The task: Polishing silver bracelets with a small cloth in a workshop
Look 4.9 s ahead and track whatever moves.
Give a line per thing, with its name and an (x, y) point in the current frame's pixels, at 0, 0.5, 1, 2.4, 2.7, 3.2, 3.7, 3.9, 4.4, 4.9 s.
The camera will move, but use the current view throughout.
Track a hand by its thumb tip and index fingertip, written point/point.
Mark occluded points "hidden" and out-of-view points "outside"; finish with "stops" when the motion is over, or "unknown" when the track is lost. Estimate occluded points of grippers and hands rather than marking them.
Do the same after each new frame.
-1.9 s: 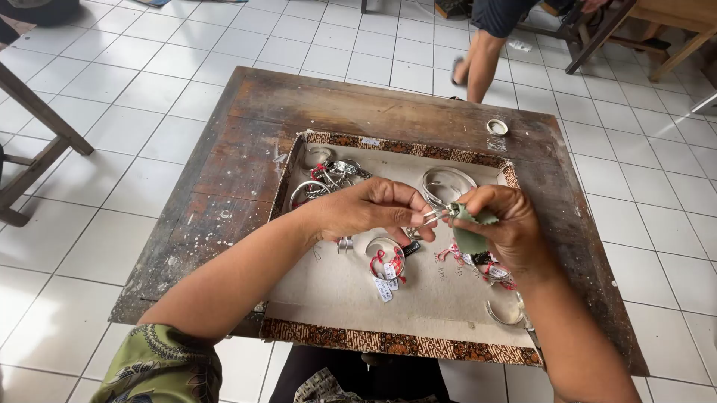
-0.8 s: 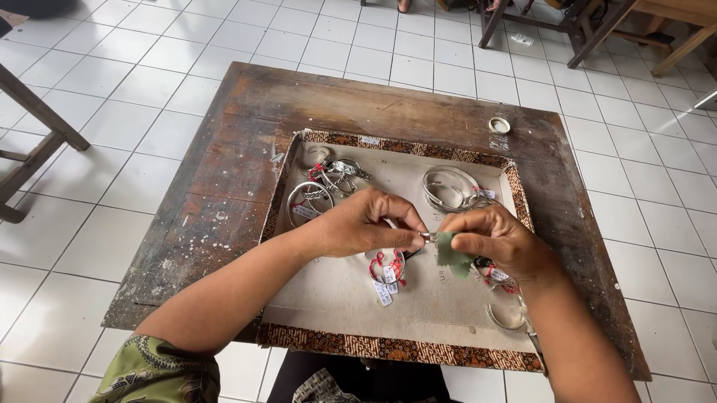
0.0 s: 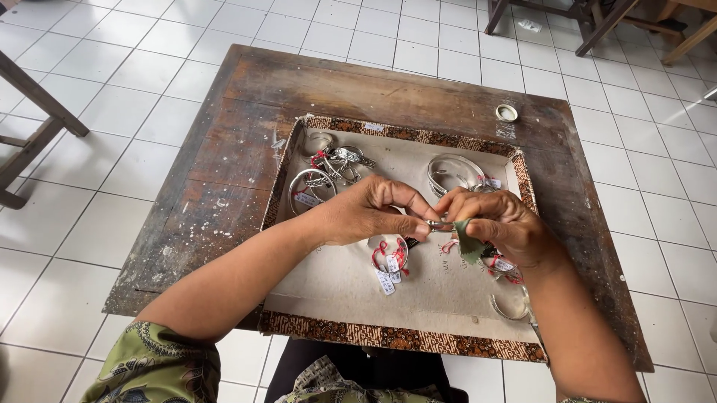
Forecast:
silver double-band cuff bracelet: (438, 225) (434, 221) (432, 219) (434, 200) stops
small green polishing cloth: (469, 241) (455, 236) (447, 239) (450, 229) (442, 219) (442, 219) (444, 220) (439, 220) (440, 222) (436, 229)
left hand: (429, 235)/(435, 224) (425, 233)/(429, 224) (430, 233)/(431, 229) (437, 201)/(443, 193) (413, 165)/(433, 184) (420, 176)/(431, 186) (430, 186)/(432, 197) (415, 165)/(430, 186) (419, 167)/(432, 187) (426, 178)/(435, 188)
right hand: (468, 229)/(463, 241) (450, 228)/(447, 236) (432, 236)/(439, 247) (449, 223)/(445, 226) (441, 217)/(436, 210) (445, 219)/(439, 210) (447, 217)/(441, 215) (443, 216)/(437, 212) (440, 221)/(436, 215) (435, 231)/(432, 226)

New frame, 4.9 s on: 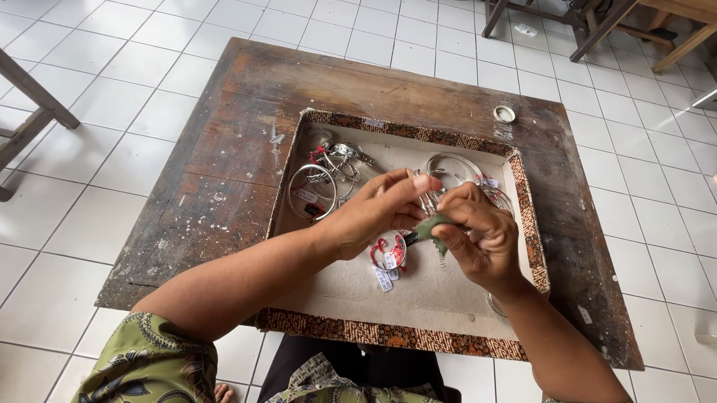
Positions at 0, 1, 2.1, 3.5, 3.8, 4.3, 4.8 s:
silver double-band cuff bracelet: (429, 199) (428, 197) (441, 215) (449, 230) (437, 233) (447, 226) (438, 216)
small green polishing cloth: (435, 228) (455, 218) (447, 194) (452, 199) (434, 200) (449, 191) (450, 199)
left hand: (426, 178)/(434, 188) (419, 184)/(416, 204) (436, 239)/(437, 241) (434, 254)/(433, 248) (436, 243)/(434, 250) (438, 243)/(437, 246) (439, 233)/(436, 246)
right hand: (434, 231)/(431, 226) (457, 204)/(449, 225) (457, 201)/(448, 183) (442, 230)/(425, 219) (440, 231)/(431, 214) (465, 211)/(458, 193) (447, 201)/(445, 184)

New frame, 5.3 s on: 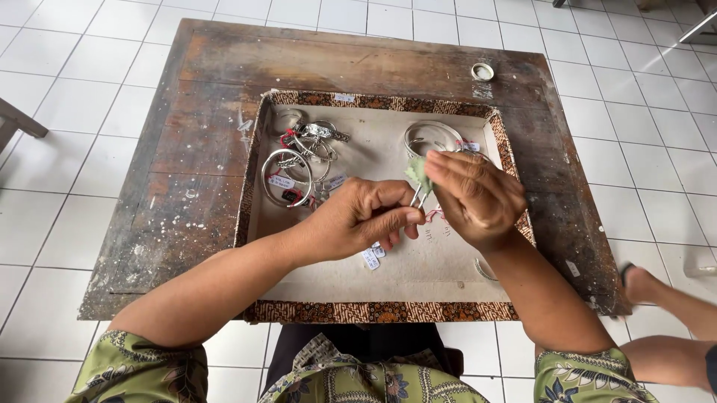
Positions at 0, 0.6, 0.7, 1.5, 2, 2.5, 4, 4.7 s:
silver double-band cuff bracelet: (419, 197) (412, 195) (407, 185) (382, 158) (387, 159) (394, 154) (414, 164) (395, 174)
small green polishing cloth: (418, 172) (415, 185) (416, 197) (399, 202) (400, 187) (407, 199) (419, 185) (409, 188)
left hand: (421, 217)/(408, 228) (408, 204)/(409, 220) (399, 179)/(406, 193) (382, 156)/(406, 121) (387, 158)/(402, 121) (405, 172)/(411, 128) (407, 179)/(406, 126) (393, 192)/(372, 92)
right hand: (425, 194)/(409, 183) (425, 189)/(412, 181) (425, 199)/(415, 181) (398, 191)/(393, 186) (403, 183)/(401, 185) (416, 184)/(403, 191) (422, 177)/(409, 192) (418, 188)/(397, 167)

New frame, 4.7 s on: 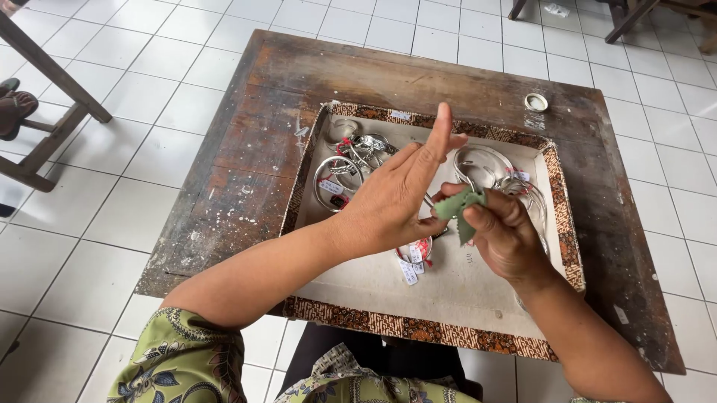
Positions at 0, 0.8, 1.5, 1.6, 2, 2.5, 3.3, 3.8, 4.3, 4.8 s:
silver double-band cuff bracelet: (448, 196) (452, 187) (460, 205) (460, 216) (459, 214) (461, 201) (454, 189) (453, 183) stops
small green polishing cloth: (458, 210) (464, 207) (475, 234) (478, 242) (479, 248) (490, 234) (468, 216) (465, 216) (468, 202) (463, 206)
left hand: (443, 213)/(444, 116) (450, 228)/(437, 109) (471, 229)/(477, 150) (471, 234)/(490, 173) (481, 236)/(488, 184) (472, 238)/(479, 163) (450, 217)/(456, 143) (449, 214)/(453, 152) (445, 205)/(447, 144) (442, 212)/(452, 149)
right hand: (469, 212)/(448, 189) (472, 216)/(451, 193) (477, 229)/(457, 224) (482, 245)/(458, 241) (488, 243)/(464, 229) (489, 229)/(477, 243) (473, 213)/(457, 207) (471, 211)/(451, 197) (482, 203)/(466, 188) (475, 212)/(462, 202)

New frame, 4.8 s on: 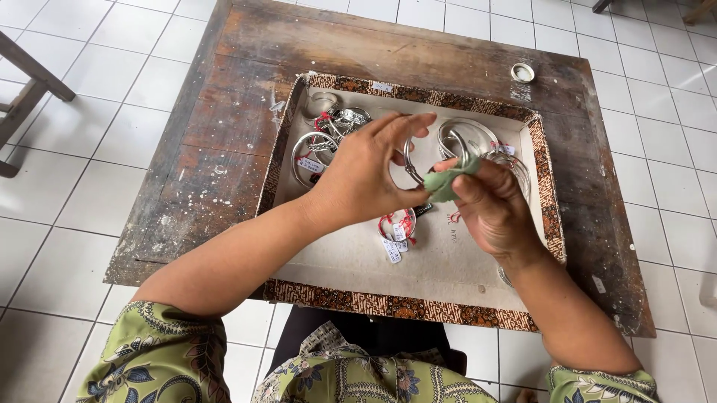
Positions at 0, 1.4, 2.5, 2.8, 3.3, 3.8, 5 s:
silver double-band cuff bracelet: (436, 157) (463, 187) (466, 199) (465, 194) (473, 180) (461, 188) (431, 187)
small green polishing cloth: (448, 180) (460, 152) (461, 170) (481, 164) (451, 160) (461, 159) (432, 183)
left hand: (427, 186)/(436, 119) (461, 216)/(458, 205) (459, 229)/(457, 219) (461, 222)/(459, 218) (447, 208)/(450, 208) (457, 220)/(463, 214) (431, 157)/(441, 151)
right hand: (461, 186)/(447, 176) (447, 161)/(441, 154) (459, 159)/(461, 145) (494, 161)/(492, 146) (444, 170)/(434, 160) (463, 156)/(465, 147) (446, 169)/(433, 164)

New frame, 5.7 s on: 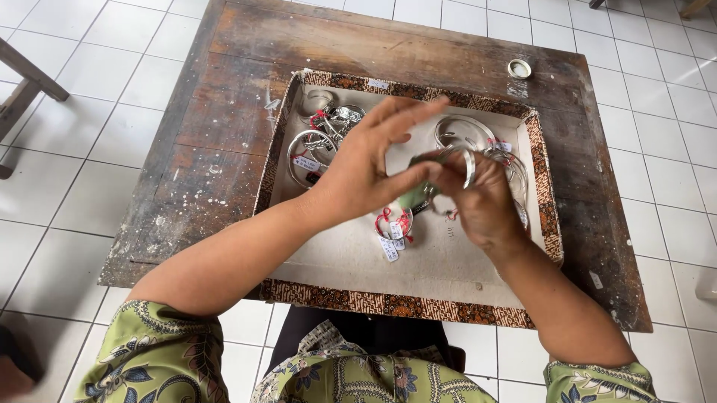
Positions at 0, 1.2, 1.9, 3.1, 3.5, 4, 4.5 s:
silver double-band cuff bracelet: (451, 179) (447, 199) (460, 165) (467, 164) (456, 168) (450, 164) (440, 173)
small green polishing cloth: (414, 194) (433, 175) (441, 151) (447, 156) (447, 145) (439, 153) (449, 149)
left hand: (438, 171)/(442, 104) (439, 205)/(437, 205) (443, 178)/(435, 184) (445, 181)/(439, 182) (444, 191)/(439, 193) (439, 175)/(433, 173) (446, 196)/(439, 198)
right hand: (425, 169)/(422, 167) (436, 187)/(450, 168) (435, 159)/(445, 146) (458, 154)/(456, 157) (454, 153)/(459, 137) (435, 159)/(446, 145) (450, 162)/(450, 149)

